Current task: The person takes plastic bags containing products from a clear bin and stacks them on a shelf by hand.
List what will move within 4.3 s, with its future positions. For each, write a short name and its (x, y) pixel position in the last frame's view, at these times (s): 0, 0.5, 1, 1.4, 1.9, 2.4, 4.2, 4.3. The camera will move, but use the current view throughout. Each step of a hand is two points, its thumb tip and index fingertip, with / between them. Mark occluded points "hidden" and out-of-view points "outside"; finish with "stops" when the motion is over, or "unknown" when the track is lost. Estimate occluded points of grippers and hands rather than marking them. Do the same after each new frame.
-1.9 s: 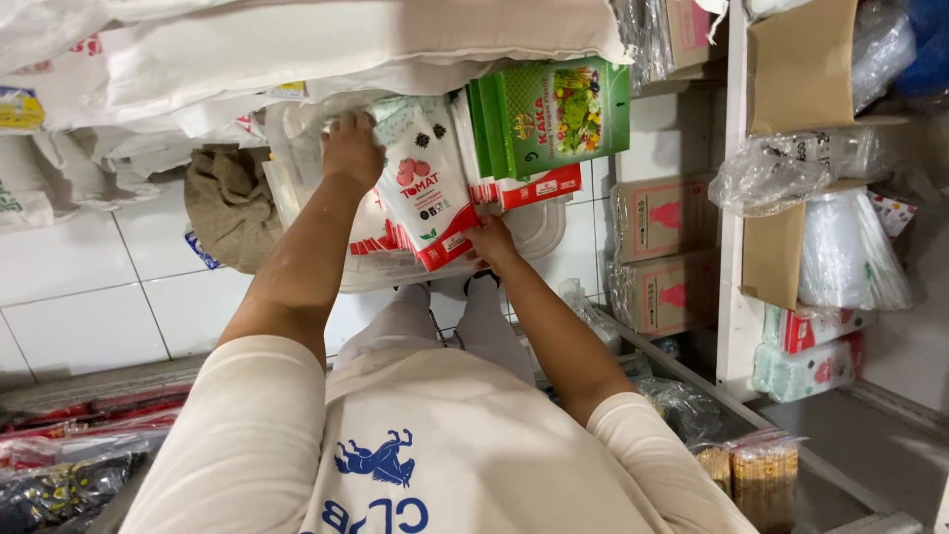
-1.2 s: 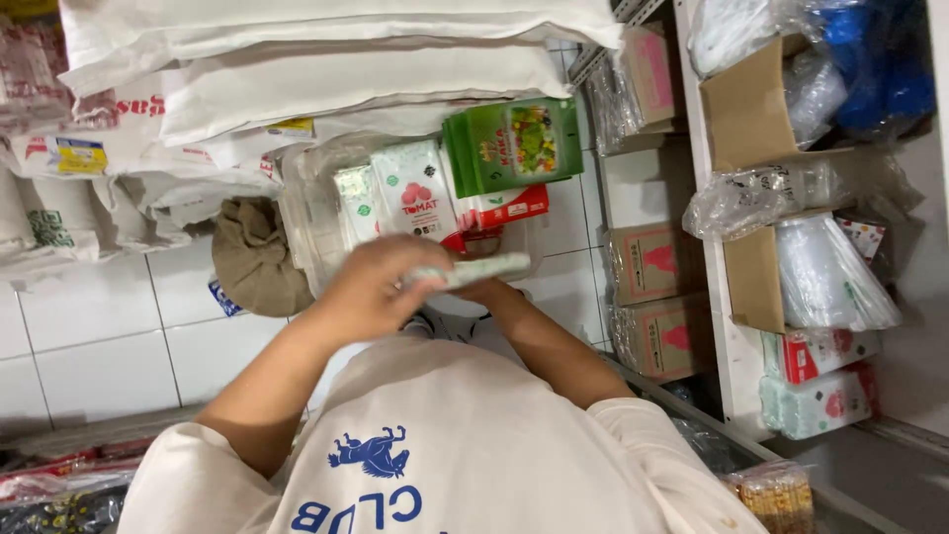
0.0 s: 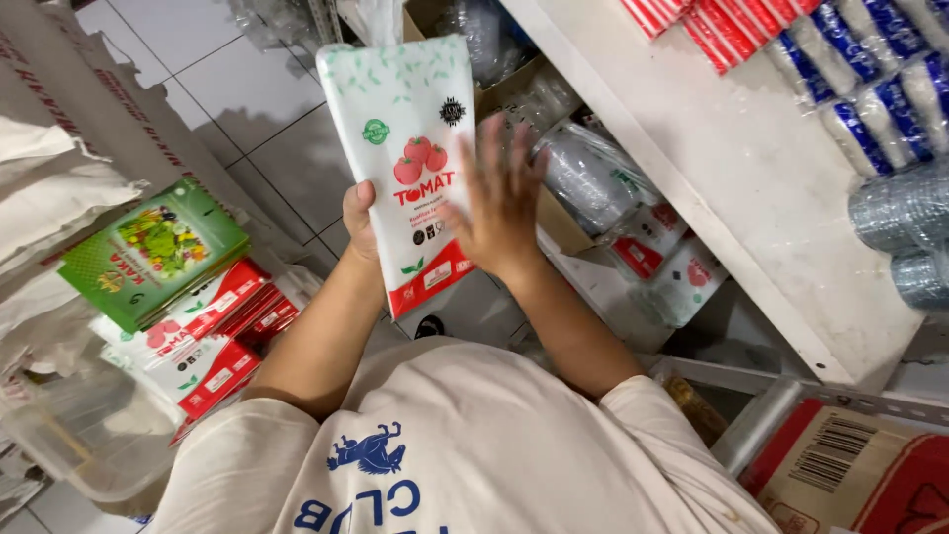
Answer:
white and red TOMAT plastic bag pack: (411, 171) (485, 169) (675, 21) outside outside outside outside outside
left hand: (362, 188)/(428, 139) (421, 148)/(486, 125) (612, 249)/(652, 170) (632, 39)/outside outside outside unknown
right hand: (433, 213)/(463, 140) (490, 148)/(552, 72) (666, 121)/(586, 40) (637, 18)/outside outside outside (606, 35)/(582, 2) (627, 76)/(602, 43)

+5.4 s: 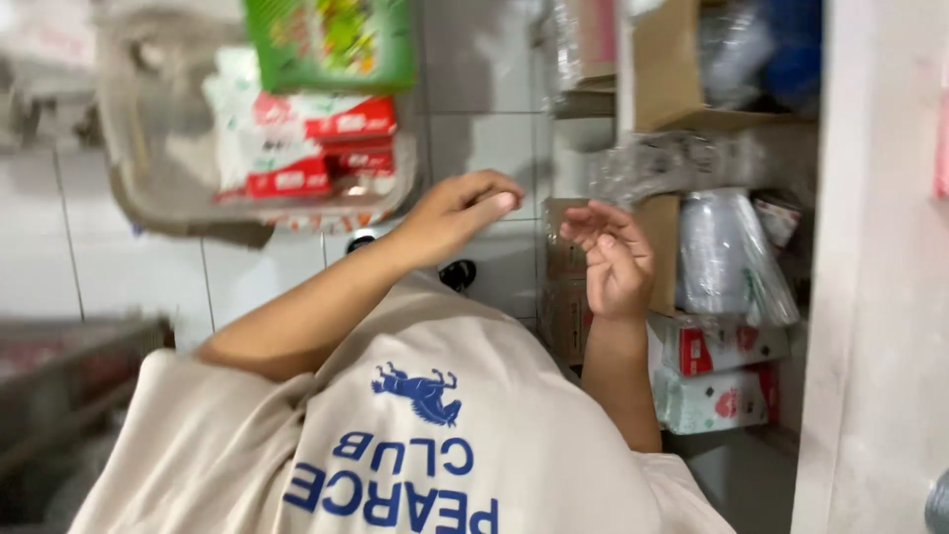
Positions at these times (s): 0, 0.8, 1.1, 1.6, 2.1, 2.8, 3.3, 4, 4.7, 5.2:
white and red TOMAT plastic bag pack: (274, 136) (274, 136) (277, 120) (269, 129) (4, 57) (84, 30) (352, 69) (824, 179) (840, 89) outside
left hand: (506, 203)/(517, 200) (208, 145)/(213, 148) (256, 96)/(240, 62) (233, 91)/(232, 70) outside outside/(132, 0) (282, 35)/(399, 51) (712, 325)/(800, 267) (894, 52)/(861, 72) outside
right hand: (604, 241)/(593, 208) (338, 175)/(333, 173) (329, 175)/(329, 176) (303, 189)/(310, 189) (190, 182)/(182, 159) (109, 46)/outside (346, 66)/outside (867, 230)/(829, 103) (793, 103)/(941, 83) (869, 58)/(850, 46)

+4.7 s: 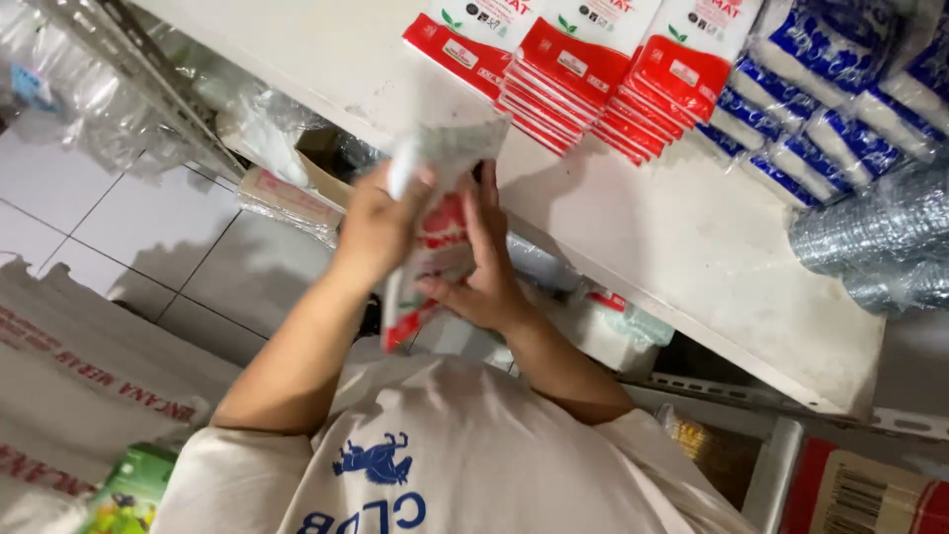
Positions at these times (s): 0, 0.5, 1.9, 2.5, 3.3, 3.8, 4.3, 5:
white and red TOMAT plastic bag pack: (436, 225) (413, 34) outside hidden hidden hidden hidden hidden
left hand: (433, 172)/(438, 178) outside outside (281, 289)/(309, 266) outside outside outside outside
right hand: (423, 274)/(471, 183) (433, 162)/(418, 154) (504, 146)/(489, 107) (531, 287)/(505, 255) (329, 502)/(310, 503) outside/(270, 524) outside/(279, 514) outside

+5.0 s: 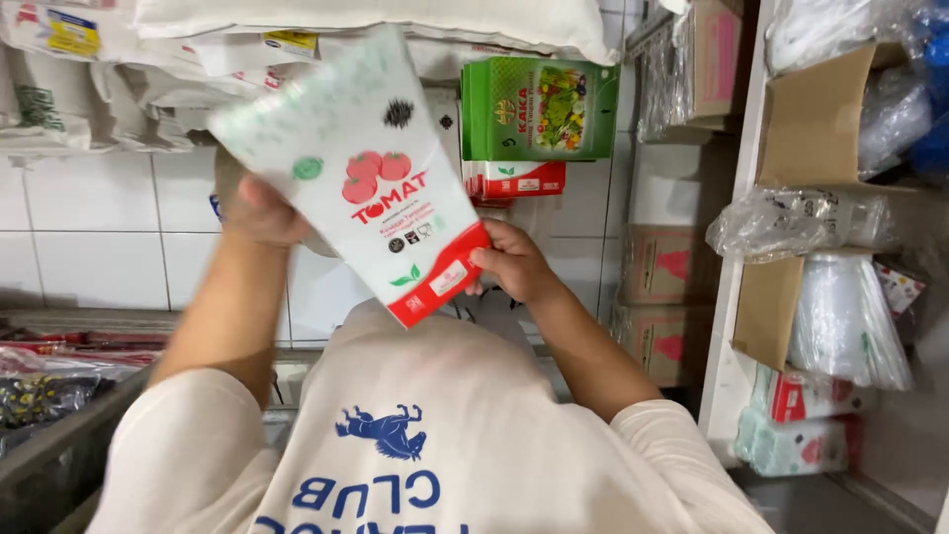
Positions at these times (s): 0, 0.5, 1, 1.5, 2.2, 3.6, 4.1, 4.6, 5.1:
white and red TOMAT plastic bag pack: (363, 181) (726, 209) (892, 288) outside outside outside outside outside hidden
left hand: (272, 185)/(326, 113) (649, 181)/(753, 127) (814, 245)/(846, 206) outside outside outside outside outside (798, 243)/(797, 234)
right hand: (474, 251)/(454, 240) (623, 327)/(676, 264) (807, 303)/(911, 236) (907, 337)/outside outside outside outside outside (945, 326)/(938, 298)

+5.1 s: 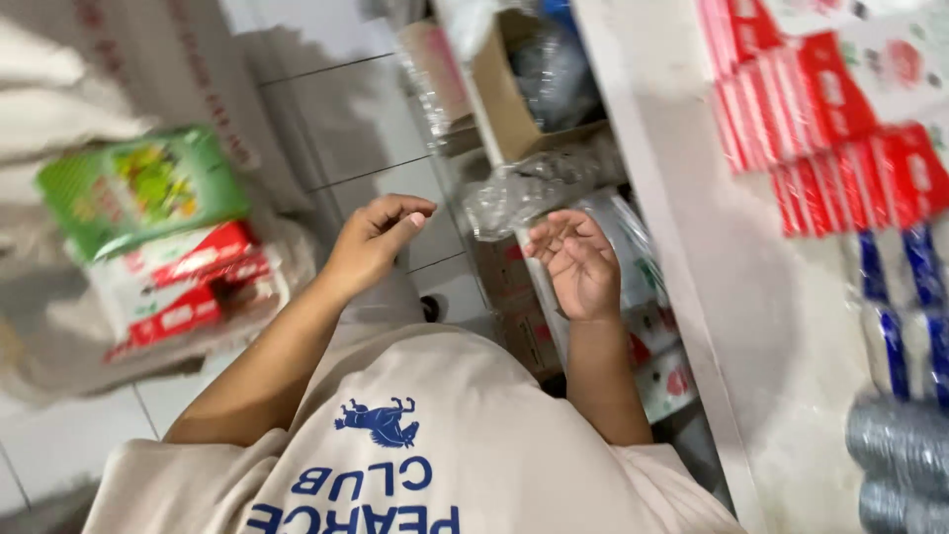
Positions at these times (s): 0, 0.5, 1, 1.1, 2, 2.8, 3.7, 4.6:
white and red TOMAT plastic bag pack: (148, 294) (148, 294) (148, 294) (148, 294) (132, 283) outside (412, 292) (641, 223)
left hand: (418, 220)/(428, 211) (325, 262)/(338, 251) (94, 293)/(113, 298) (87, 275)/(98, 276) (61, 267)/(56, 258) outside (370, 322)/(457, 254) (675, 222)/(694, 107)
right hand: (572, 246)/(556, 222) (420, 250)/(400, 243) (241, 315)/(237, 314) (230, 321)/(228, 316) (206, 310)/(214, 292) (164, 351)/(160, 292) (443, 357)/(498, 241) (628, 249)/(675, 169)

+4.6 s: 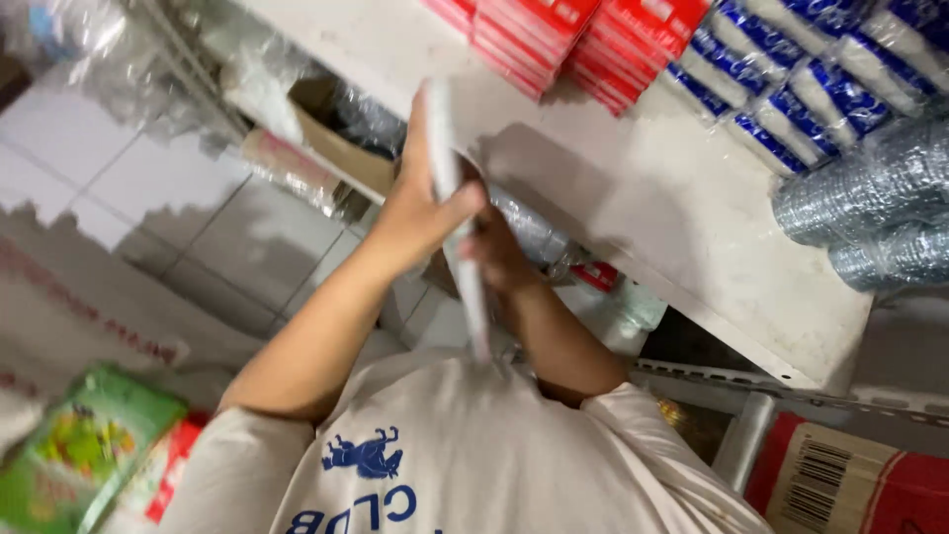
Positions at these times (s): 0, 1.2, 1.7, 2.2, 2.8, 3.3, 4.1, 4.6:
white and red TOMAT plastic bag pack: (454, 208) outside outside outside hidden hidden hidden hidden
white and red TOMAT plastic bag pack: (112, 533) (112, 533) (112, 533) (112, 533) (112, 533) (112, 533) (112, 533) (131, 514)
left hand: (482, 186)/(429, 89) outside outside outside (306, 207)/(300, 163) (283, 417)/(261, 374) outside (93, 515)/(73, 505)
right hand: (457, 236)/(457, 143) (436, 28)/(434, 15) (432, 33)/(438, 4) (430, 89)/(415, 60) (512, 214)/(480, 191) (460, 301)/(423, 286) outside (231, 514)/(230, 496)

